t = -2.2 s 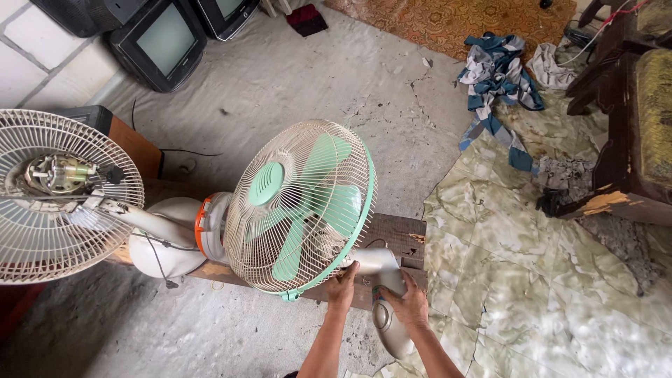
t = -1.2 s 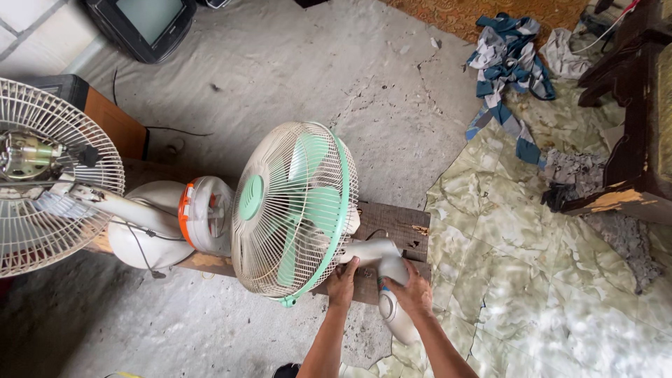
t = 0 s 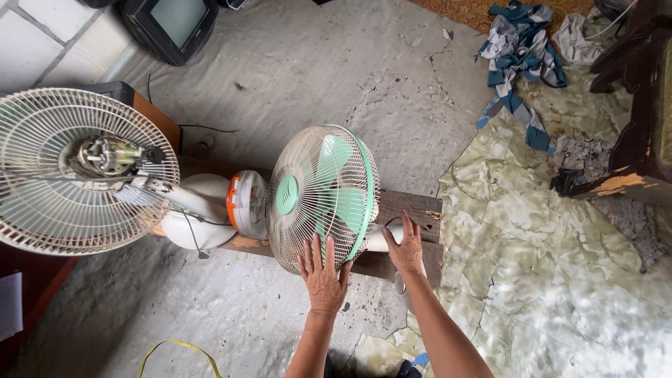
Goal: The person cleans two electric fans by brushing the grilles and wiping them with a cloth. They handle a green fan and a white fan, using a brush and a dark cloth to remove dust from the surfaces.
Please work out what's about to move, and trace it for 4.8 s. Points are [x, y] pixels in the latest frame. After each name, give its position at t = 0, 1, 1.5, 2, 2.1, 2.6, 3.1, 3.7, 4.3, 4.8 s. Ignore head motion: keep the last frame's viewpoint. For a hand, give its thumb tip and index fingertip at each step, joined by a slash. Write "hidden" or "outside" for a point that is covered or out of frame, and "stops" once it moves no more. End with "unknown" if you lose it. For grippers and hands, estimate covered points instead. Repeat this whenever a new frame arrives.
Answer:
green-bladed fan with wire grille: [328, 204] [351, 237] stops
left hand: [349, 261]/[328, 237] [346, 271]/[326, 246] [342, 287]/[317, 263] [344, 328]/[307, 309] [341, 337]/[305, 319] outside/[262, 377] outside outside outside [1, 352]/outside
right hand: [382, 229]/[404, 210] [387, 232]/[403, 219] [383, 244]/[398, 226] [386, 276]/[393, 248] [384, 280]/[389, 254] [337, 328]/[336, 296] outside outside [44, 338]/[63, 311] [85, 301]/[102, 281]

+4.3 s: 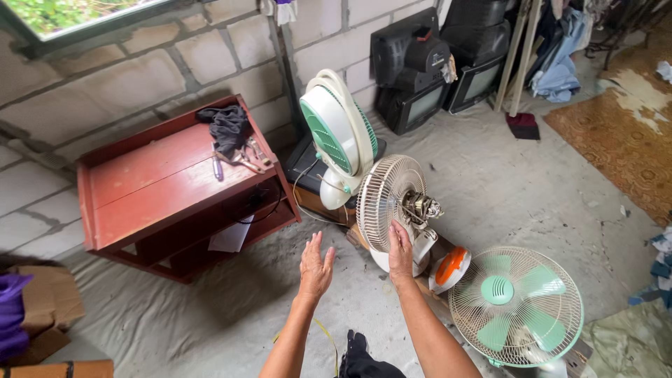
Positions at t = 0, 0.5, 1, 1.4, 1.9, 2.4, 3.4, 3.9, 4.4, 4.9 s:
white fan with exposed motor: [397, 210] [397, 210] [397, 210] [397, 210] [397, 210] [393, 200] [397, 207] [395, 210] [383, 220] [357, 217]
left hand: [333, 251]/[319, 233] [338, 223]/[331, 207] [336, 214]/[335, 199] [346, 210]/[340, 192] [366, 200]/[353, 176] [381, 195]/[363, 167] [389, 196]/[370, 169] [380, 198]/[363, 169] [355, 200]/[343, 168] [316, 204]/[304, 165]
right hand: [393, 228]/[390, 221] [402, 223]/[402, 218] [396, 246]/[405, 246] [400, 253]/[410, 257] [420, 243]/[435, 250] [427, 227]/[438, 228] [462, 245]/[450, 238] [462, 253]/[453, 241] [457, 280]/[444, 263] [437, 271]/[428, 256]

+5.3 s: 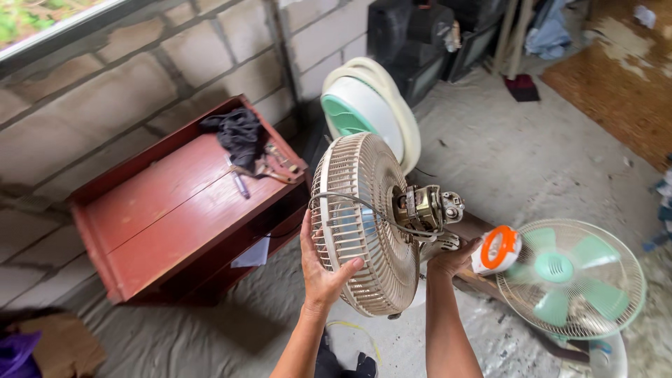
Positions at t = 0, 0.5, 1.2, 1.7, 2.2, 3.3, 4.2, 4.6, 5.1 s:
white fan with exposed motor: [373, 223] [292, 213] [110, 198] [66, 167] [68, 157] [22, 149] [17, 146] [34, 147] [35, 144]
left hand: [362, 259]/[309, 210] [251, 273]/[188, 226] [21, 251]/outside outside outside outside outside [16, 182]/outside [4, 180]/outside
right hand: [483, 242]/[477, 234] [419, 207]/[395, 196] [248, 160]/[227, 162] [201, 130]/[182, 145] [201, 126]/[181, 138] [107, 190]/[120, 168] [147, 174]/[165, 159] [161, 151]/[176, 124] [157, 149]/[173, 131]

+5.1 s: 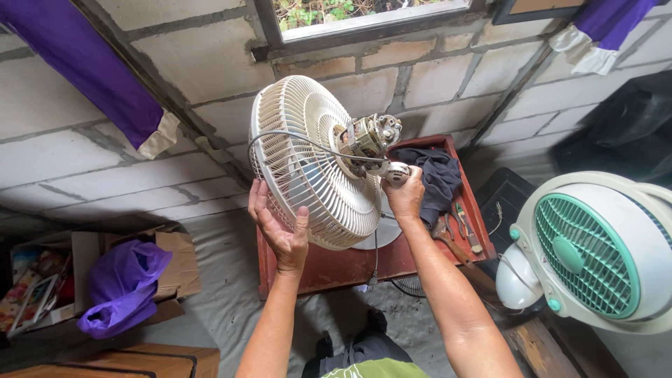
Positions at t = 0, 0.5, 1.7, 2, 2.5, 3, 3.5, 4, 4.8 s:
white fan with exposed motor: [323, 163] [326, 165] [329, 164] [331, 169] [331, 169] [337, 159] stops
left hand: [306, 208]/[264, 183] [295, 212]/[267, 193] [247, 131]/[252, 103] [262, 129]/[269, 98] [259, 134]/[261, 102] [248, 168]/[254, 141] [295, 241]/[295, 213] [351, 269]/[345, 258] [338, 261]/[343, 244]
right hand: [382, 179]/[407, 168] [380, 171]/[403, 155] [400, 220]/[400, 208] [391, 216]/[383, 205] [398, 211]/[388, 199] [405, 245]/[405, 237] [437, 279]/[435, 272] [456, 288]/[452, 281] [409, 245]/[407, 236]

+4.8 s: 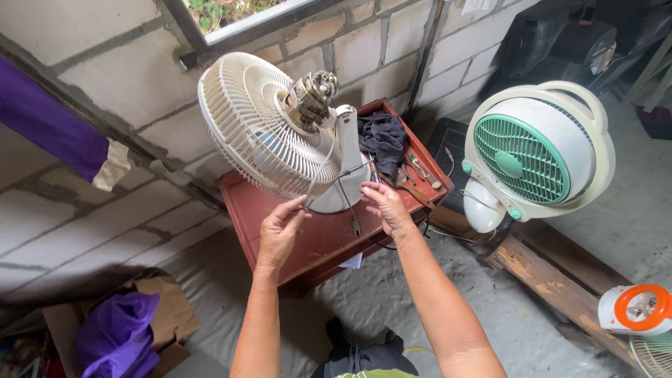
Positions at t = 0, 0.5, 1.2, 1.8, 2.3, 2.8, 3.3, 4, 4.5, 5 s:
left hand: [303, 211]/[304, 196] [338, 185]/[338, 165] [339, 155]/[341, 145] [360, 139]/[353, 127] [383, 116]/[376, 91] [385, 127]/[385, 127] [378, 152]/[373, 139] [325, 215]/[320, 208] [238, 170]/[213, 147] [270, 156]/[251, 121]
right hand: [365, 189]/[362, 184] [387, 156]/[381, 154] [366, 116]/[359, 120] [446, 68]/[435, 62] [479, 85]/[469, 79] [482, 75]/[479, 62] [411, 166]/[410, 162] [384, 161]/[386, 158] [370, 138]/[376, 134] [375, 118]/[355, 122]

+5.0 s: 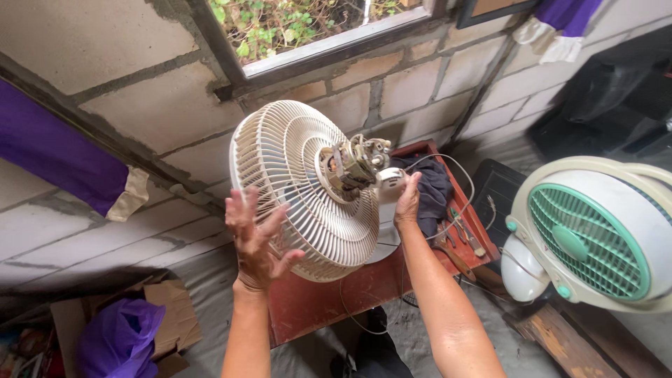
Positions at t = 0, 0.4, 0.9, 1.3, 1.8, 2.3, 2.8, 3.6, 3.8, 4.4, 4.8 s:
white fan with exposed motor: [313, 190] [307, 186] [302, 195] [304, 200] [302, 208] [308, 229] [305, 231] [302, 239] [300, 236] [288, 259] [260, 268]
left hand: [302, 248]/[285, 203] [307, 253]/[293, 211] [325, 255]/[314, 221] [332, 257]/[324, 230] [287, 261]/[258, 224] [268, 250]/[228, 208] [257, 257]/[220, 212] [272, 249]/[228, 221] [272, 249]/[230, 218] [264, 261]/[229, 229] [288, 254]/[225, 211]
right hand: [419, 175]/[395, 172] [414, 166]/[394, 168] [382, 138]/[365, 144] [377, 140]/[363, 144] [395, 200]/[386, 199] [402, 227]/[372, 216] [407, 232]/[380, 229] [417, 232]/[401, 221] [416, 231]/[403, 222] [388, 270]/[423, 241] [351, 277]/[380, 251]

